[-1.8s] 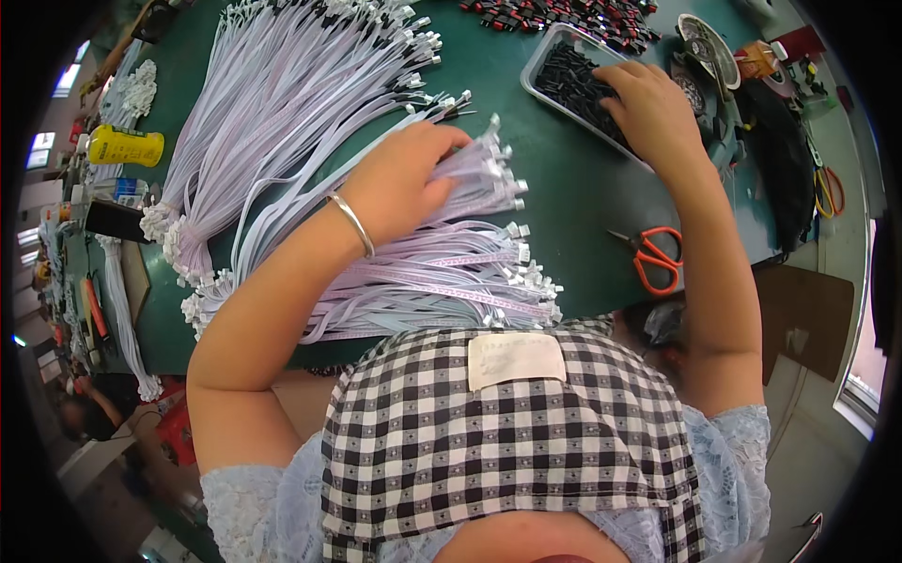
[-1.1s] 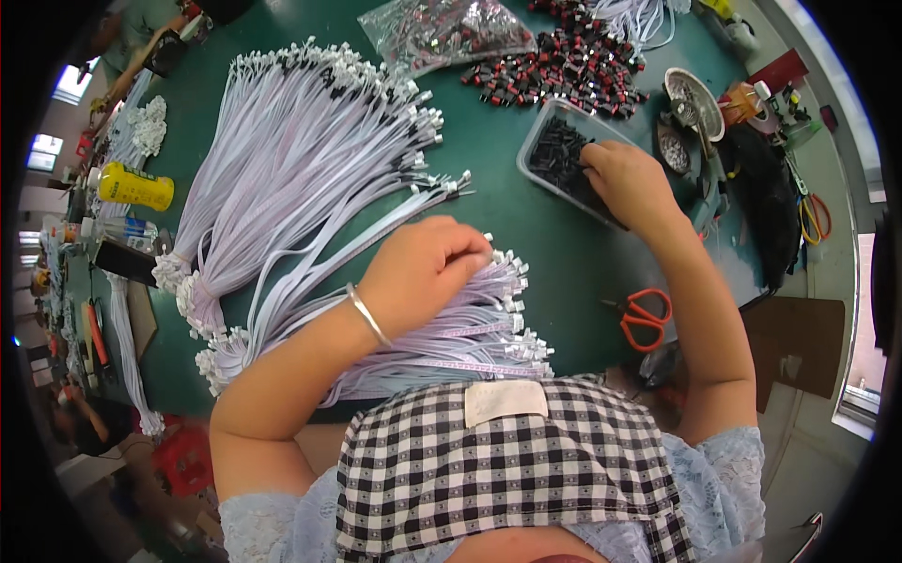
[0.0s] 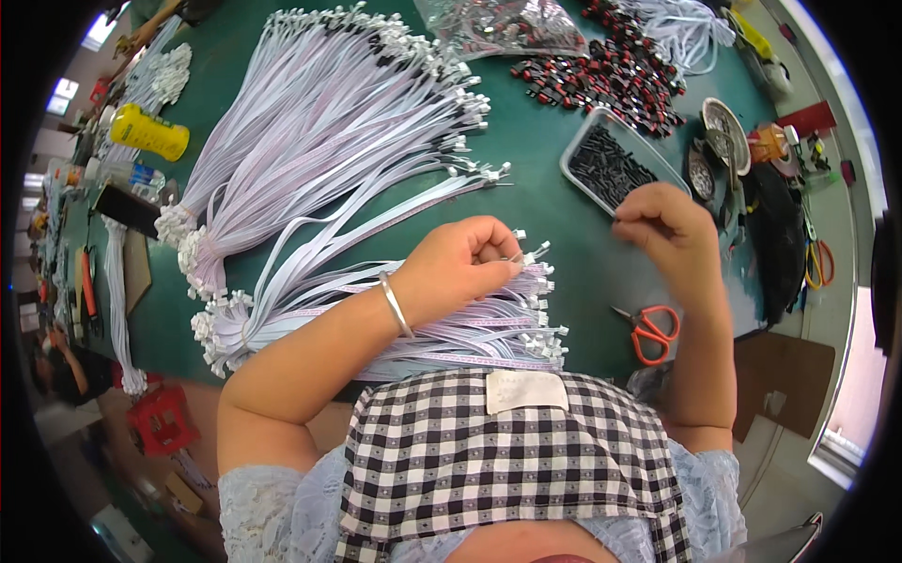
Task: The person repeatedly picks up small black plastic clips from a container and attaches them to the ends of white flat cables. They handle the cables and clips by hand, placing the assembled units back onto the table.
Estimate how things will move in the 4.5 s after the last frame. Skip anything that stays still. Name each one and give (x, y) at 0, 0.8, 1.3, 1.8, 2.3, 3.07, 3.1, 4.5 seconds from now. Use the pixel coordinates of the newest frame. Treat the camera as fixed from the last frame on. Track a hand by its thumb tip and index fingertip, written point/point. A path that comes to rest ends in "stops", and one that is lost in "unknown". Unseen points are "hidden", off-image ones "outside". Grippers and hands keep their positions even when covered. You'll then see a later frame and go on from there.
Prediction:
white flat cable: (516, 259) (515, 266) (516, 267) (516, 264) (516, 267) (515, 271) (515, 271) (512, 279)
small black plastic clip: (616, 220) (531, 258) (530, 258) (526, 259) (524, 262) (522, 262) (522, 262) (523, 276)
left hand: (516, 272)/(512, 264) (509, 278)/(503, 272) (509, 278)/(499, 273) (513, 276)/(503, 268) (514, 274)/(505, 273) (509, 285)/(503, 277) (508, 284)/(502, 277) (498, 291)/(513, 248)
right hand: (624, 230)/(620, 215) (537, 267)/(542, 253) (538, 268)/(543, 256) (536, 267)/(540, 255) (535, 268)/(539, 258) (534, 263)/(530, 251) (533, 262)/(530, 251) (532, 281)/(526, 261)

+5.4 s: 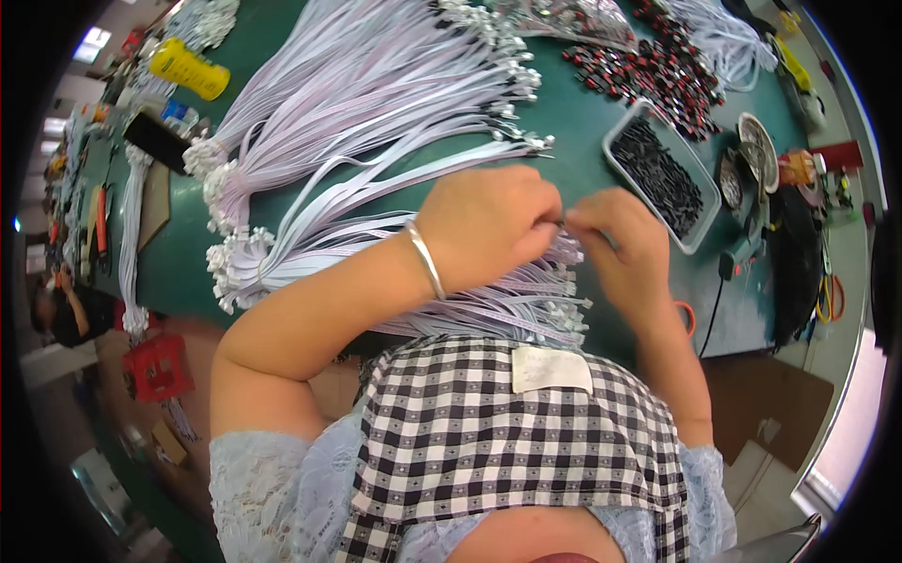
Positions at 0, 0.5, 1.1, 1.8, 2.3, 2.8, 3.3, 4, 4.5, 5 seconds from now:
white flat cable: (555, 222) (514, 149) hidden hidden hidden hidden hidden hidden hidden hidden
white flat cable: hidden (513, 209) (546, 197) (547, 230) (541, 230) (542, 218) (544, 219) (543, 218) (543, 221) (538, 225)
small black plastic clip: hidden hidden hidden hidden hidden (605, 219) (572, 225) (561, 224) (558, 223) (555, 228)
left hand: (542, 226)/(542, 212) (502, 158)/(495, 143) (541, 207)/(538, 203) (547, 237)/(541, 225) (538, 237)/(540, 230) (545, 228)/(549, 219) (545, 223)/(545, 224) (545, 223)/(546, 221) (545, 225)/(547, 223) (529, 243)/(542, 224)
right hand: (573, 229)/(576, 219) (655, 179)/(657, 159) (660, 184)/(662, 179) (661, 179)/(658, 170) (661, 181)/(664, 176) (619, 227)/(614, 216) (579, 227)/(575, 218) (569, 229)/(568, 222) (565, 228)/(566, 222) (563, 234)/(563, 229)

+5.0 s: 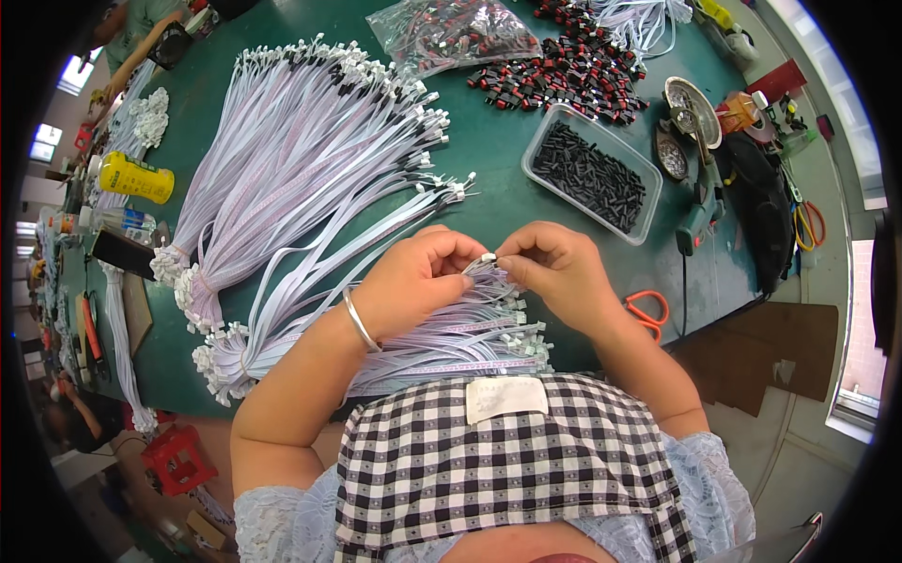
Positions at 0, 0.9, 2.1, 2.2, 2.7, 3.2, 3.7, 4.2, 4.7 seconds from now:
white flat cable: (476, 263) (449, 204) hidden hidden hidden hidden hidden hidden hidden
small black plastic clip: hidden hidden hidden (583, 197) (503, 235) (502, 235) (497, 240) (500, 247) hidden
left hand: (472, 283)/(481, 261) (442, 211)/(438, 199) (485, 243)/(484, 236) (483, 249)/(484, 239) (483, 252)/(481, 241) (484, 254)/(483, 247) (484, 252)/(481, 243) (469, 273)/(476, 236) (467, 258)/(473, 214)
right hand: (503, 265)/(502, 261) (539, 193)/(536, 157) (602, 175)/(601, 170) (593, 192)/(591, 190) (513, 237)/(509, 229) (512, 238)/(510, 230) (508, 243)/(506, 237) (509, 247)/(504, 241) (490, 239)/(490, 237)

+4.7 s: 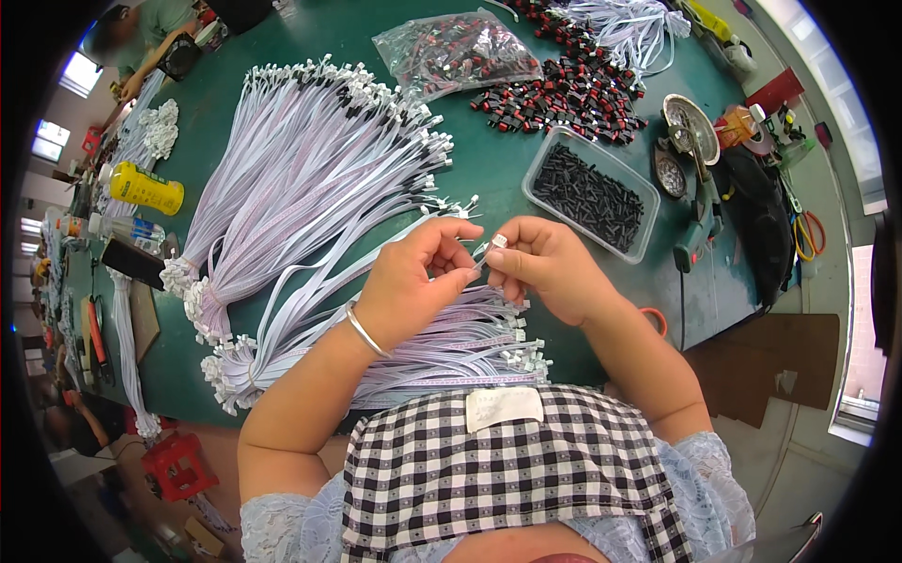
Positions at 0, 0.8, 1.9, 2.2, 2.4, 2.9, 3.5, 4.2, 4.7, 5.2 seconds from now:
clear plastic container of black clips: (592, 193) (592, 193) (548, 230) (562, 232) (574, 225) stops
white flat cable: (482, 256) (493, 250) (436, 232) stops
white flat cable: hidden hidden hidden (467, 293) (469, 264) (499, 269) (497, 274) (497, 295) (496, 285) (499, 286)
small black plastic clip: hidden hidden hidden hidden hidden hidden (552, 249) (504, 291) (503, 283) (533, 256)
left hand: (470, 278)/(475, 236) (471, 263)/(478, 258) (406, 284)/(413, 265) (440, 309)/(445, 293) (431, 283)/(445, 264) (492, 286)/(497, 276) (489, 287)/(495, 286) (487, 301)/(489, 297) (487, 291)/(490, 288) (489, 293)/(495, 290)
right hand: (491, 260)/(492, 258) (523, 237)/(527, 232) (585, 238)/(580, 222) (597, 237)/(594, 229) (598, 230)/(599, 222) (582, 236)/(579, 227) (562, 255)/(559, 244) (520, 297)/(514, 287) (516, 291)/(513, 280) (542, 262)/(537, 249)

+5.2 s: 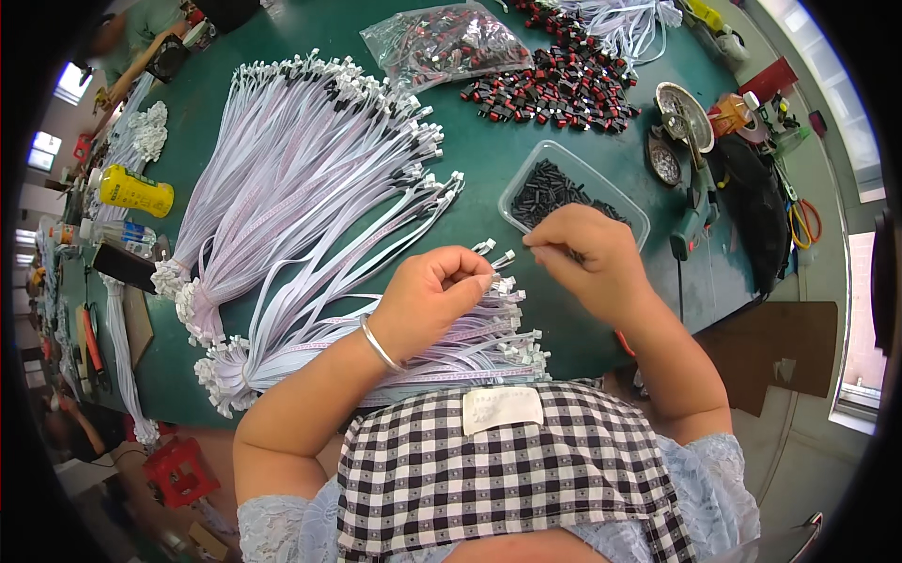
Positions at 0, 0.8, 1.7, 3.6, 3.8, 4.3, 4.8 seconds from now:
white flat cable: hidden hidden hidden (474, 250) (480, 247) (493, 260) (498, 273)
small black plastic clip: (527, 245) (503, 270) (494, 278) hidden hidden hidden hidden
left hand: (483, 284)/(489, 281) (481, 280)/(489, 273) (473, 301)/(485, 258) (450, 262)/(454, 252) (451, 271)/(462, 265) (477, 271)/(487, 254) (493, 280)/(494, 271)
right hand: (537, 250)/(531, 237) (510, 277)/(512, 268) (515, 283)/(506, 275) (578, 232)/(575, 218) (579, 238)/(572, 221) (573, 233)/(578, 225) (582, 232)/(580, 224)

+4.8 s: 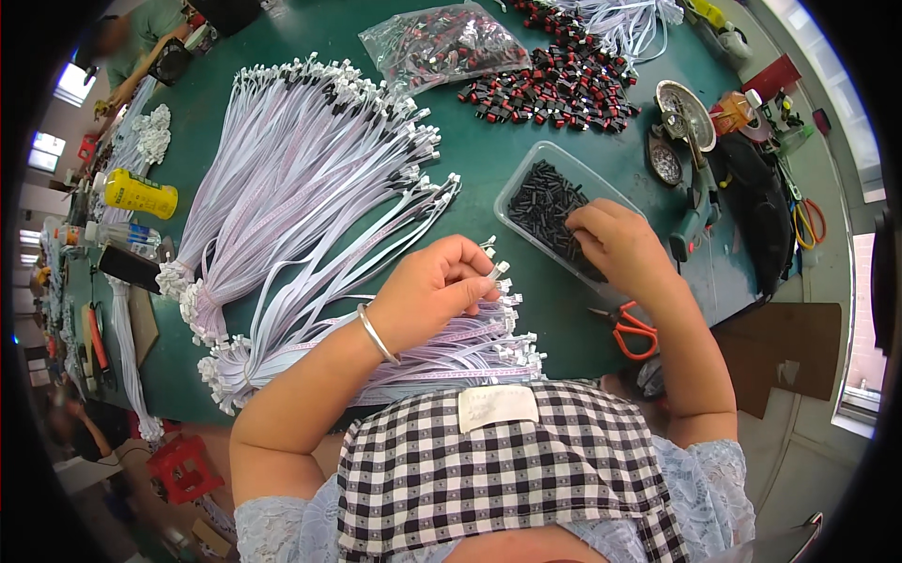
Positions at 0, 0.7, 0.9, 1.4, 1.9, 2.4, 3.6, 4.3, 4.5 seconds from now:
white flat cable: (493, 276) (491, 276) (491, 275) (490, 276) (489, 278) (483, 281) (447, 198) hidden hidden
small black plastic clip: hidden (508, 257) (505, 262) (501, 264) (496, 271) (495, 274) hidden hidden hidden
left hand: (488, 283)/(490, 274) (483, 281)/(486, 275) (485, 278)/(488, 275) (483, 278)/(486, 276) (486, 281)/(489, 278) (474, 300)/(482, 266) (436, 223)/(436, 193) (459, 267)/(457, 258) (455, 263)/(464, 251)
right hand: (579, 234)/(577, 226) (514, 255)/(508, 245) (514, 267)/(508, 257) (511, 269)/(506, 258) (508, 274)/(502, 262) (503, 279)/(500, 268) (505, 220)/(500, 190) (576, 235)/(579, 226) (578, 230)/(583, 221)

